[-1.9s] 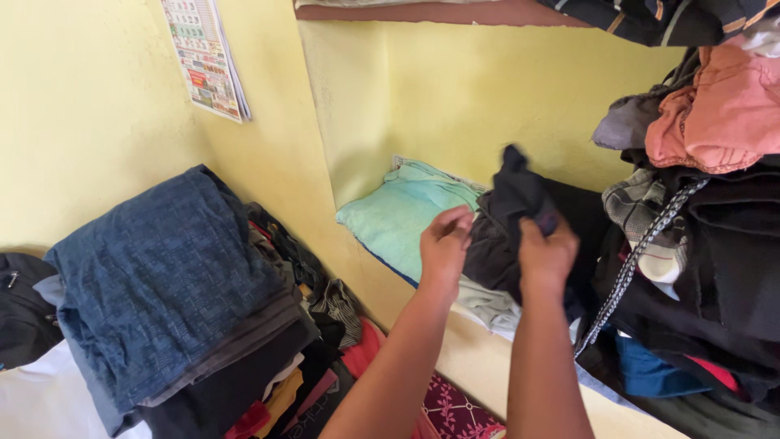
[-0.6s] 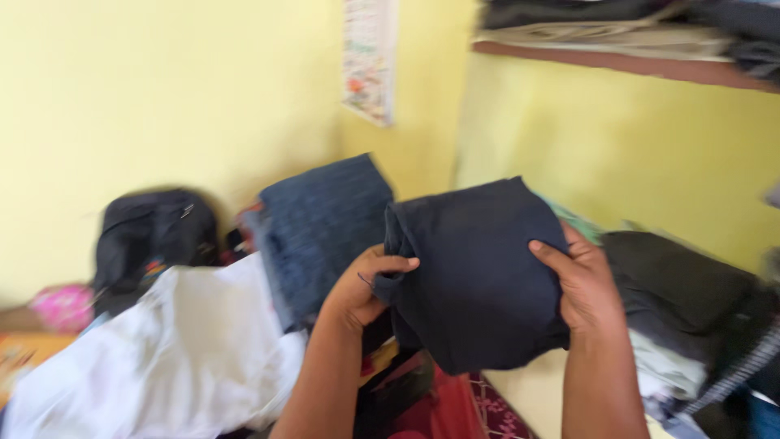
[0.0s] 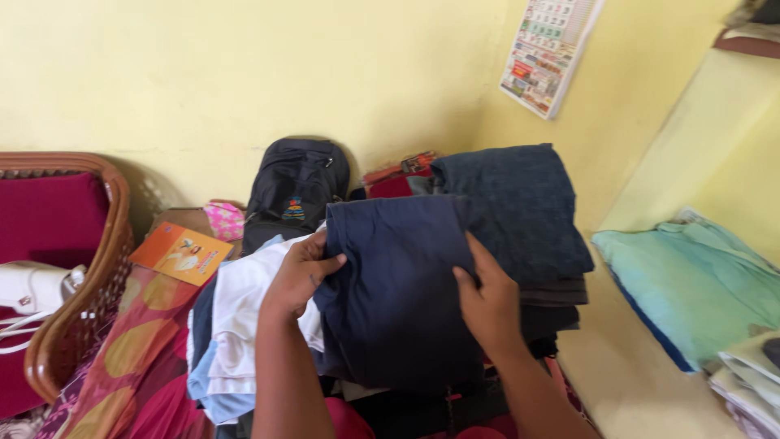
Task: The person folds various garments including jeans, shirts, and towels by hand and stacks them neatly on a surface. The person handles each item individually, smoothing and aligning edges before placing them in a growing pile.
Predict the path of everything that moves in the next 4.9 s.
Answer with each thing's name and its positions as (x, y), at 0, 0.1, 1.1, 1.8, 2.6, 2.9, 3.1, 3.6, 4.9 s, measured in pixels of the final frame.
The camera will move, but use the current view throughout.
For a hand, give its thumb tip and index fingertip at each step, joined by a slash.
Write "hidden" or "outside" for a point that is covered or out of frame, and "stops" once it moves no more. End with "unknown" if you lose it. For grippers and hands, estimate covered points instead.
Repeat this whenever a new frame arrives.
navy blue folded garment: (396, 290) (381, 281) (370, 256) (366, 246) (366, 260) (369, 260) (371, 259) (381, 264) (369, 257)
left hand: (347, 260)/(356, 233) (338, 248)/(341, 224) (377, 265)/(365, 240) (377, 261)/(371, 250) (356, 226)/(340, 220) (351, 229)/(347, 230) (347, 231)/(343, 233) (383, 225)/(389, 238) (373, 273)/(351, 240)
right hand: (458, 270)/(468, 233) (434, 244)/(438, 214) (381, 266)/(387, 247) (380, 273)/(384, 249) (387, 251)/(380, 234) (369, 329)/(378, 245) (407, 269)/(411, 232) (428, 247)/(417, 213) (385, 284)/(401, 260)

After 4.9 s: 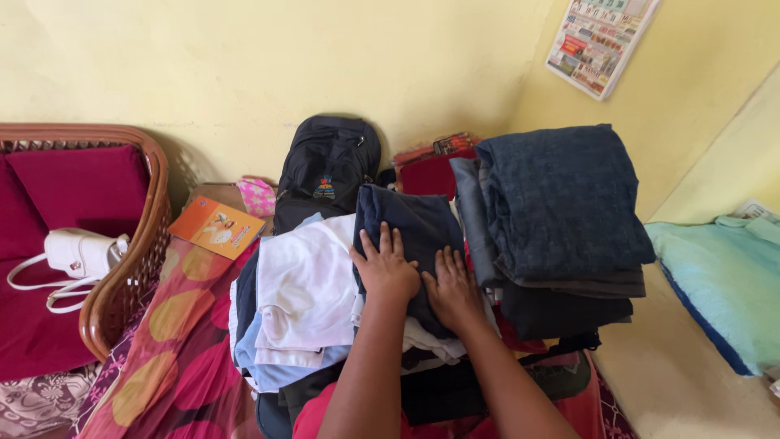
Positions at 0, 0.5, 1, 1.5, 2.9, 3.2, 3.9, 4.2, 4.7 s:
dark grey folded garment: hidden outside outside outside outside outside (596, 244) (492, 235) (412, 244)
left hand: (414, 261)/(392, 226) (429, 298)/(423, 296) (597, 306)/(591, 263) outside outside outside (567, 244)/(544, 209) (452, 237)/(438, 221) (389, 231)/(360, 212)
right hand: (425, 273)/(441, 249) (427, 304)/(424, 287) (606, 300)/(600, 264) outside outside outside (660, 274)/(683, 234) (533, 263)/(552, 223) (449, 239)/(457, 195)

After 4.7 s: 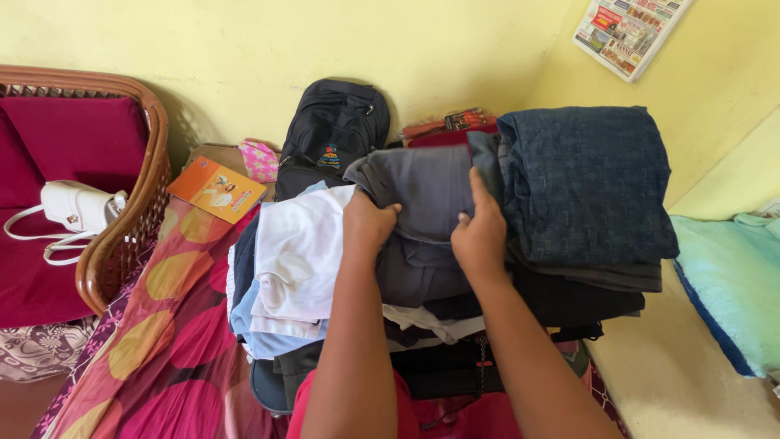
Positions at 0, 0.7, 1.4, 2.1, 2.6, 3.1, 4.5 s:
dark grey folded garment: (420, 219) (401, 214) (377, 232) stops
left hand: (400, 203)/(370, 182) (422, 218)/(411, 184) (594, 255)/(608, 215) outside outside outside outside
right hand: (462, 215)/(475, 170) (427, 249)/(428, 219) (600, 270)/(607, 234) outside outside outside outside

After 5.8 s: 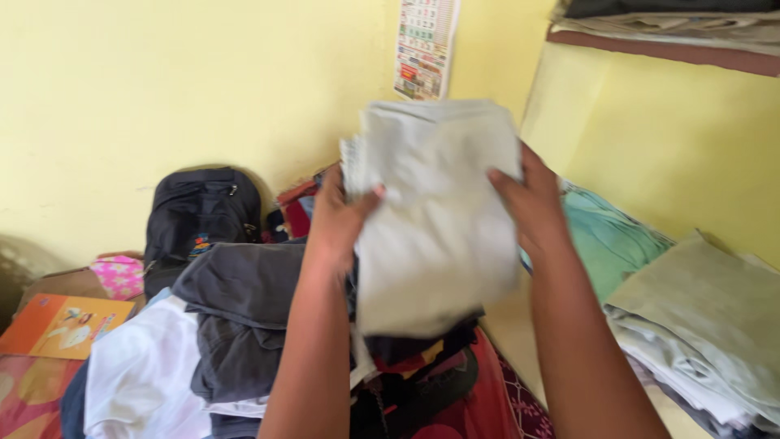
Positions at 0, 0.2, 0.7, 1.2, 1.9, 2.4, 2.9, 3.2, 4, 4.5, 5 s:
pale green folded cloth: (436, 213) (393, 225) (386, 218) (383, 218) stops
pale green folded cloth: (707, 311) (707, 311) (707, 311) (707, 311) (707, 311) (707, 311) (750, 298) (737, 296) (623, 312) (601, 308) (404, 187)
left hand: (383, 188)/(359, 157) (349, 186)/(319, 149) (389, 219)/(381, 190) (398, 234)/(388, 200) (472, 263)/(462, 225) (625, 322)/(629, 282) (646, 352)/(647, 314) (649, 350)/(644, 315) (594, 251)/(625, 240) (535, 271)/(541, 254) (339, 179)/(308, 144)
right hand: (490, 177)/(500, 138) (428, 178)/(446, 147) (398, 221)/(399, 196) (408, 236)/(402, 207) (479, 264)/(474, 231) (629, 308)/(643, 270) (690, 317)/(706, 300) (747, 308)/(735, 308) (715, 296)/(700, 289) (661, 320)/(669, 281) (456, 161)/(463, 140)

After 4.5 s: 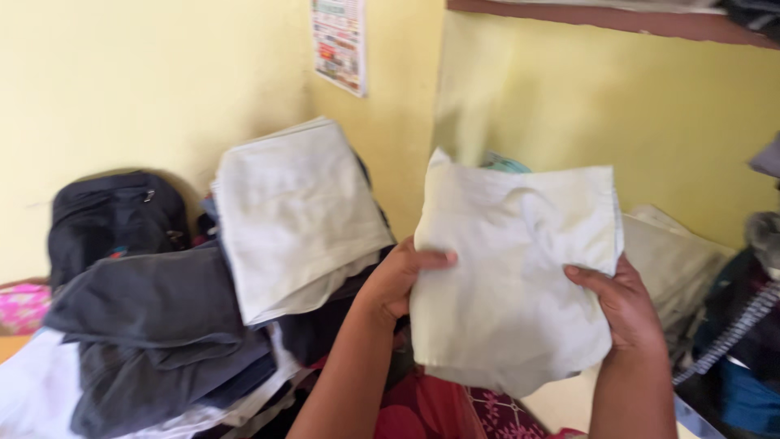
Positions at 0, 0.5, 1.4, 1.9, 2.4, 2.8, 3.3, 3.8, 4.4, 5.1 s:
pale green folded cloth: (514, 268) (327, 175) (306, 195) (297, 198) (301, 201) (282, 201) stops
white folded cloth: (664, 262) (664, 262) (664, 262) (664, 262) (664, 262) (664, 262) (664, 262) (619, 252) (538, 291) (505, 251)
left hand: (444, 243)/(456, 224) (242, 175)/(206, 141) (258, 218)/(227, 186) (305, 233)/(277, 200) (350, 240)/(320, 202) (395, 250)/(372, 210) (521, 310)/(521, 271) (555, 340)/(553, 300) (474, 269)/(523, 279) (476, 271)/(483, 235)
right hand: (568, 271)/(575, 233) (361, 141)/(370, 119) (350, 175)/(364, 154) (324, 224)/(324, 193) (369, 259)/(366, 224) (405, 256)/(411, 219) (541, 280)/(566, 242) (585, 278)/(594, 258) (554, 321)/(544, 315) (559, 253)/(558, 227)

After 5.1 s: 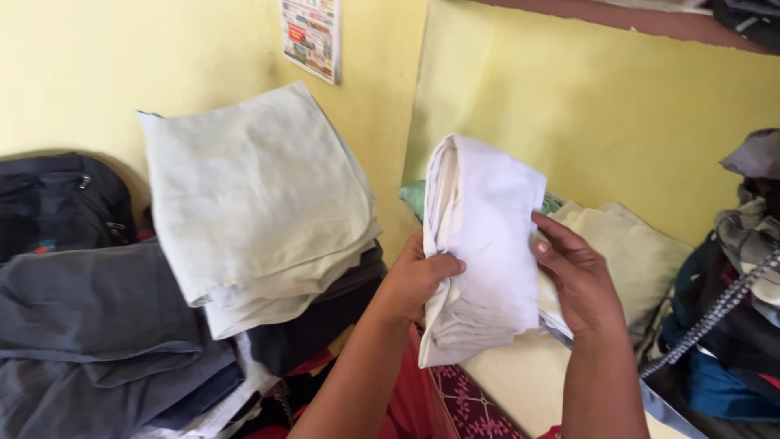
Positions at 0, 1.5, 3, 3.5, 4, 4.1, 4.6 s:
white folded cloth: (485, 244) (226, 171) (236, 166) stops
cream folded cloth: (622, 256) (622, 256) (622, 256) (581, 249) (579, 247) (572, 249) (563, 260)
left hand: (459, 264)/(465, 228) (257, 213)/(231, 182) (497, 310)/(504, 278) (491, 315)/(501, 281) (537, 306)/(514, 271) (534, 300)/(510, 268) (517, 286)/(514, 285)
right hand: (538, 247)/(536, 221) (281, 202)/(277, 175) (511, 293)/(537, 258) (609, 258)/(608, 254) (522, 268)/(533, 257) (522, 263)/(544, 248) (577, 262)/(619, 276)

